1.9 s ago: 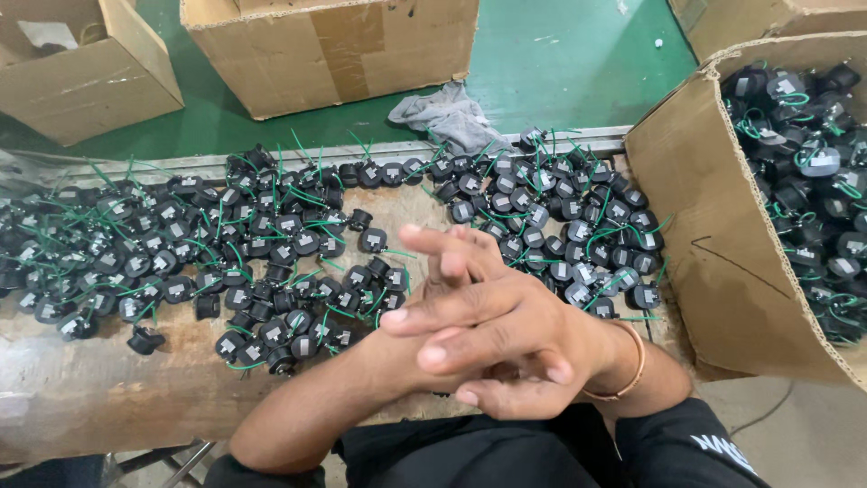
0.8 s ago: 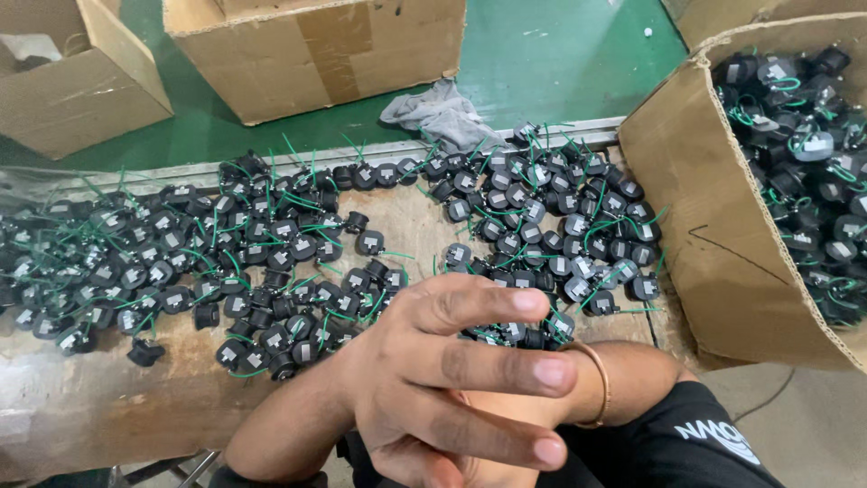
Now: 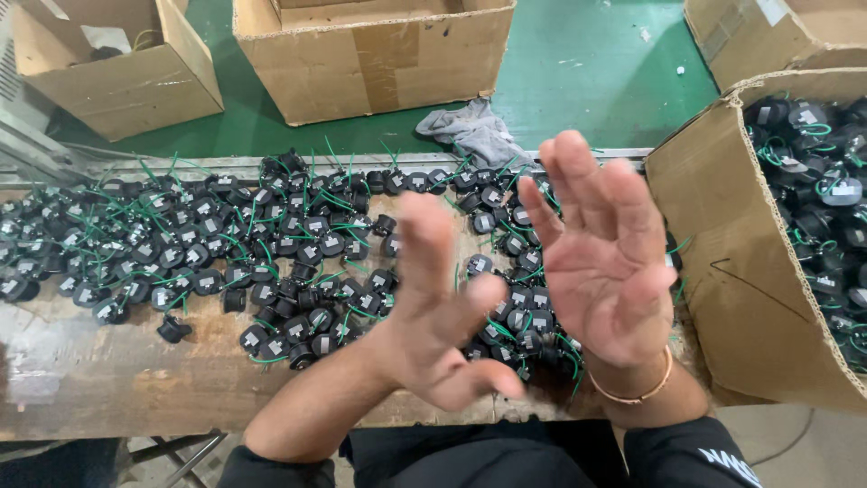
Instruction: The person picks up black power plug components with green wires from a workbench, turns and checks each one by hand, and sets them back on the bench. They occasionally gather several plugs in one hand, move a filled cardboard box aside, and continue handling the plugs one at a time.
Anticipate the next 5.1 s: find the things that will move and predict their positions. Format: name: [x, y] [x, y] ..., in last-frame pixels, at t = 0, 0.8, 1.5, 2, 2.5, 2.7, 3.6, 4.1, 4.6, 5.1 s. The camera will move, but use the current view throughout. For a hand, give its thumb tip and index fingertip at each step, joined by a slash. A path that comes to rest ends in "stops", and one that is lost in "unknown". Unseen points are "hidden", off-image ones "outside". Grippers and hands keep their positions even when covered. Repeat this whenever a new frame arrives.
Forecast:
black plug with green wire: [439, 179] [439, 179] [439, 179] [451, 207] [465, 238] [486, 219] [503, 201] hidden hidden hidden
black plug with green wire: [419, 180] [419, 180] [419, 180] hidden hidden hidden [461, 206] [482, 214] [555, 166] [510, 210]
black plug with green wire: [397, 180] [397, 180] [397, 180] hidden hidden hidden hidden hidden hidden [483, 213]
left hand: [513, 385]/[498, 281] [567, 425]/[570, 406] [533, 323]/[564, 262] [442, 199]/[443, 198] [480, 204]/[474, 187] [486, 216]/[472, 198] [455, 191]/[453, 178] [479, 213]/[464, 197] [456, 214]/[448, 165] [481, 197]/[472, 182]
right hand: [634, 300]/[588, 172] [523, 367]/[461, 317] [605, 317]/[533, 235] [549, 238]/[592, 163] [454, 259]/[456, 169] [462, 248]/[494, 129] [480, 235]/[476, 155] [459, 234]/[465, 207] [522, 182]/[520, 136] [477, 246]/[475, 178]

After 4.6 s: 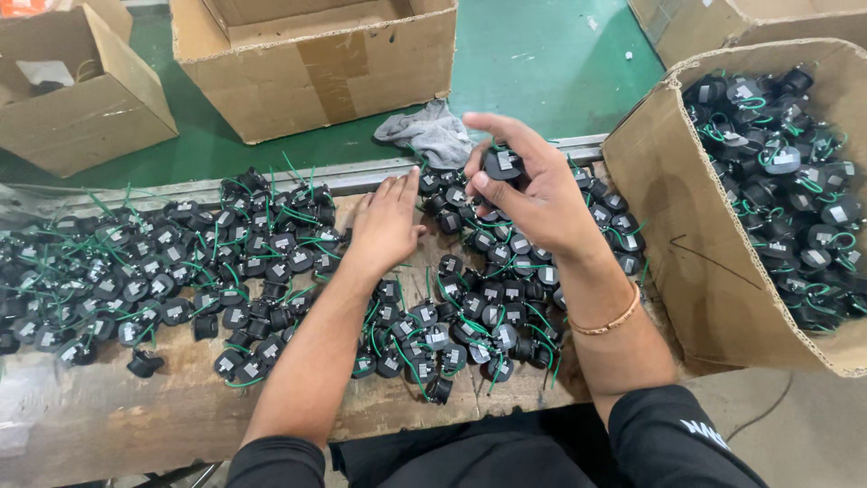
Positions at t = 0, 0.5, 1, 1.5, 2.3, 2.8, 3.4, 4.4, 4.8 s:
black plug with green wire: [503, 163] [467, 209] hidden hidden hidden hidden hidden hidden hidden
black plug with green wire: hidden [441, 215] [449, 216] [774, 87] hidden hidden hidden hidden hidden
black plug with green wire: hidden hidden hidden hidden [435, 206] [450, 221] [503, 183] [464, 223] [451, 237]
black plug with green wire: hidden hidden hidden hidden hidden hidden hidden [453, 255] [423, 234]
left hand: [423, 216]/[409, 169] [439, 199]/[428, 185] [442, 215]/[422, 203] [361, 238]/[355, 198] [426, 201]/[433, 181] [424, 228]/[428, 211] [429, 221]/[435, 184] [451, 241]/[460, 201] [409, 215]/[420, 209]
right hand: [473, 181]/[465, 138] [439, 248]/[430, 181] [427, 239]/[427, 211] [754, 103]/[780, 77] [516, 203]/[546, 100] [430, 259]/[437, 135] [482, 194]/[462, 142] [437, 279]/[421, 244] [419, 270]/[407, 216]

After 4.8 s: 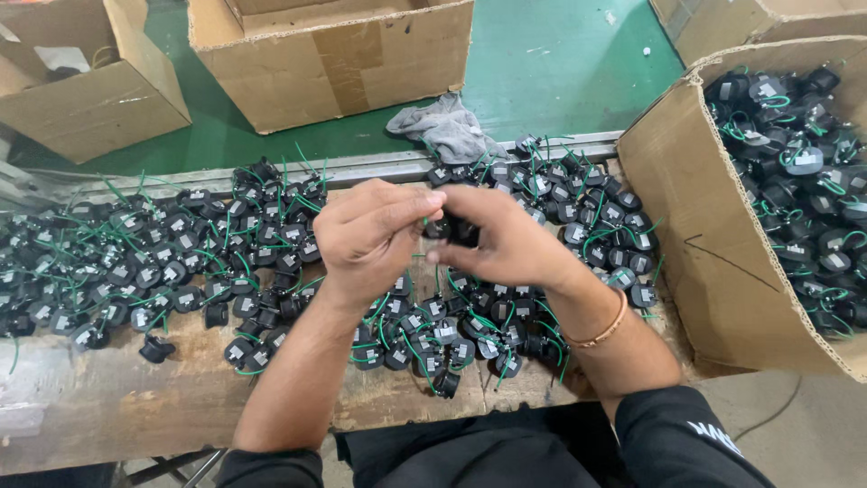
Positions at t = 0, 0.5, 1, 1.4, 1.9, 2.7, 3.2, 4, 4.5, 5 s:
black plug with green wire: [436, 226] [432, 230] [473, 191] [457, 196] [469, 200] [496, 209] hidden hidden hidden hidden
black plug with green wire: hidden hidden hidden [392, 154] [436, 210] [451, 247] [852, 248] hidden hidden hidden
left hand: [423, 207]/[434, 201] [444, 219]/[419, 202] [375, 208]/[370, 194] [409, 167]/[387, 149] [421, 187]/[415, 166] [445, 262]/[412, 220] [478, 260]/[454, 209] [348, 353]/[338, 335] [353, 363]/[346, 347] [361, 371]/[347, 356]
right hand: [431, 263]/[420, 209] [427, 247]/[429, 215] [458, 208]/[442, 176] [435, 220]/[426, 176] [443, 229]/[446, 225] [459, 282]/[454, 230] [825, 274]/outside outside outside unknown

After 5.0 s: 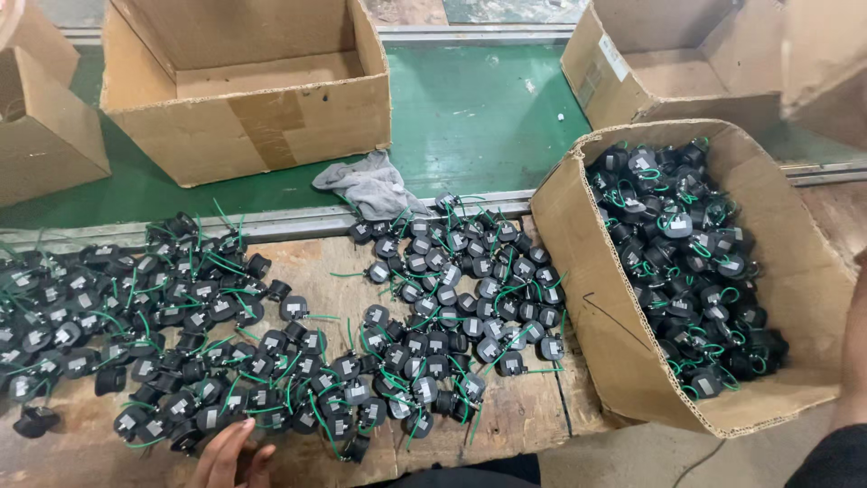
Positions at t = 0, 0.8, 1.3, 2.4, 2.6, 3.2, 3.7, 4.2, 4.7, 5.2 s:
cardboard box filled with plugs: [684, 271] [684, 271] [691, 281] [826, 252] outside stops
empty cardboard box with torn rim: [677, 68] [677, 68] [677, 68] [677, 68] [677, 68] [528, 124] [681, 222] [684, 257] [675, 308] [694, 285]
empty cardboard box with white label: [809, 129] [715, 88] stops
left hand: [265, 439]/[248, 424] [322, 415]/[310, 399] [625, 363]/[597, 233] [562, 362]/[596, 349] [393, 398]/[410, 371] [264, 449]/[263, 439] [271, 445]/[272, 433] [272, 446]/[270, 435] [267, 453]/[265, 441] [264, 450]/[270, 434]

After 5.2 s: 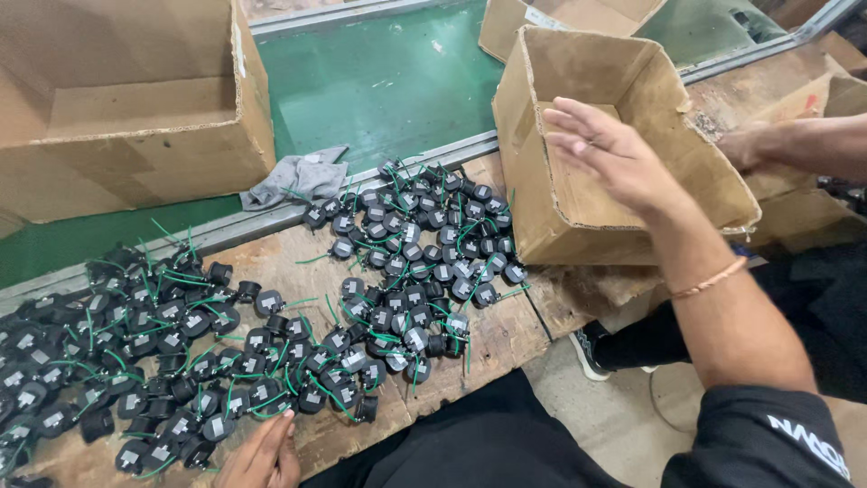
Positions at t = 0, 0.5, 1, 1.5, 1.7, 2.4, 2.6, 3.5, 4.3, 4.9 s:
empty cardboard box with torn rim: [610, 149] [611, 155] [735, 105] [640, 112] [675, 131] [631, 192] stops
empty cardboard box with white label: [562, 19] [562, 19] [562, 19] [562, 19] [562, 19] [553, 7] outside [419, 57] stops
large empty taped cardboard box: [129, 106] [129, 106] [129, 106] [129, 106] [129, 106] [129, 106] [129, 106] [129, 106] [165, 84] [157, 98]
left hand: [286, 428]/[288, 410] [289, 426]/[290, 409] [291, 423]/[291, 410] [292, 425]/[298, 403] [290, 427]/[290, 414] [316, 407]/[313, 391] [317, 404]/[316, 390] [213, 313]/[198, 296] [256, 144]/[250, 102] [300, 419]/[289, 403]
right hand: [580, 155]/[559, 119] [668, 277]/[674, 234] [772, 121]/[768, 103] [657, 133]/[651, 122] [601, 132]/[600, 124] outside [504, 43]/[508, 1] [472, 149]/[443, 125] [451, 331]/[449, 328] [443, 414]/[435, 411]

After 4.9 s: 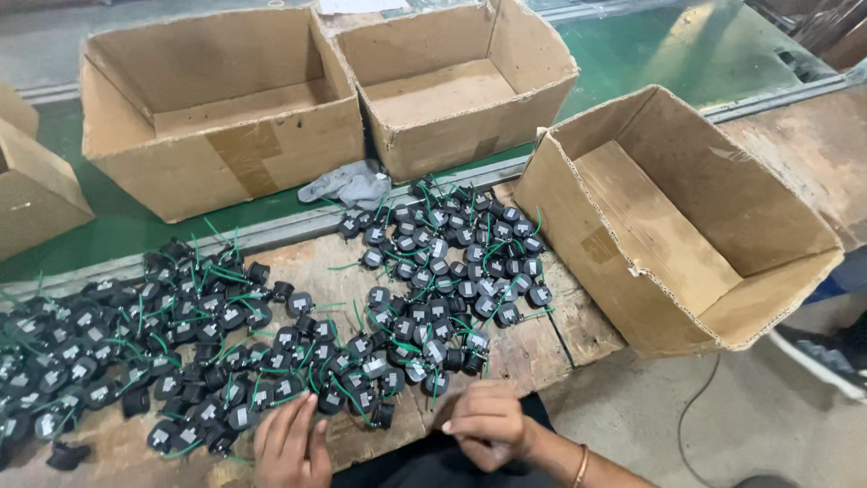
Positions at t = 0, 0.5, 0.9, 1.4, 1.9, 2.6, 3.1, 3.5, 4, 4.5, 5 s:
black plug with green wire: hidden hidden [304, 406] [298, 396] [422, 375] [460, 339] [419, 356] hidden hidden hidden hidden
black plug with green wire: hidden hidden hidden hidden hidden [375, 325] [400, 357] [409, 387] [391, 483] [365, 443] [372, 432]
bunch of black plugs with green wires: [217, 393] [217, 393] [217, 393] [217, 393] [217, 393] [217, 393] [217, 393] [217, 393] [224, 383] [308, 323] [335, 305]
left hand: [317, 423]/[309, 406] [319, 410]/[305, 394] [277, 428]/[286, 410] [310, 375]/[305, 370] [421, 382]/[399, 373] [371, 319]/[364, 304] [396, 322]/[402, 315] [422, 375]/[398, 363] [200, 372]/[142, 362] [310, 335]/[268, 299] [260, 275]/[244, 257]
right hand: [458, 431]/[451, 426] [432, 468]/[421, 470] [443, 458]/[430, 458] [427, 401]/[414, 344] [417, 388]/[411, 363] [446, 341]/[432, 322] [408, 373]/[405, 319] [406, 399]/[402, 371] outside/[357, 474] [371, 465]/[346, 473] [379, 453]/[354, 458]

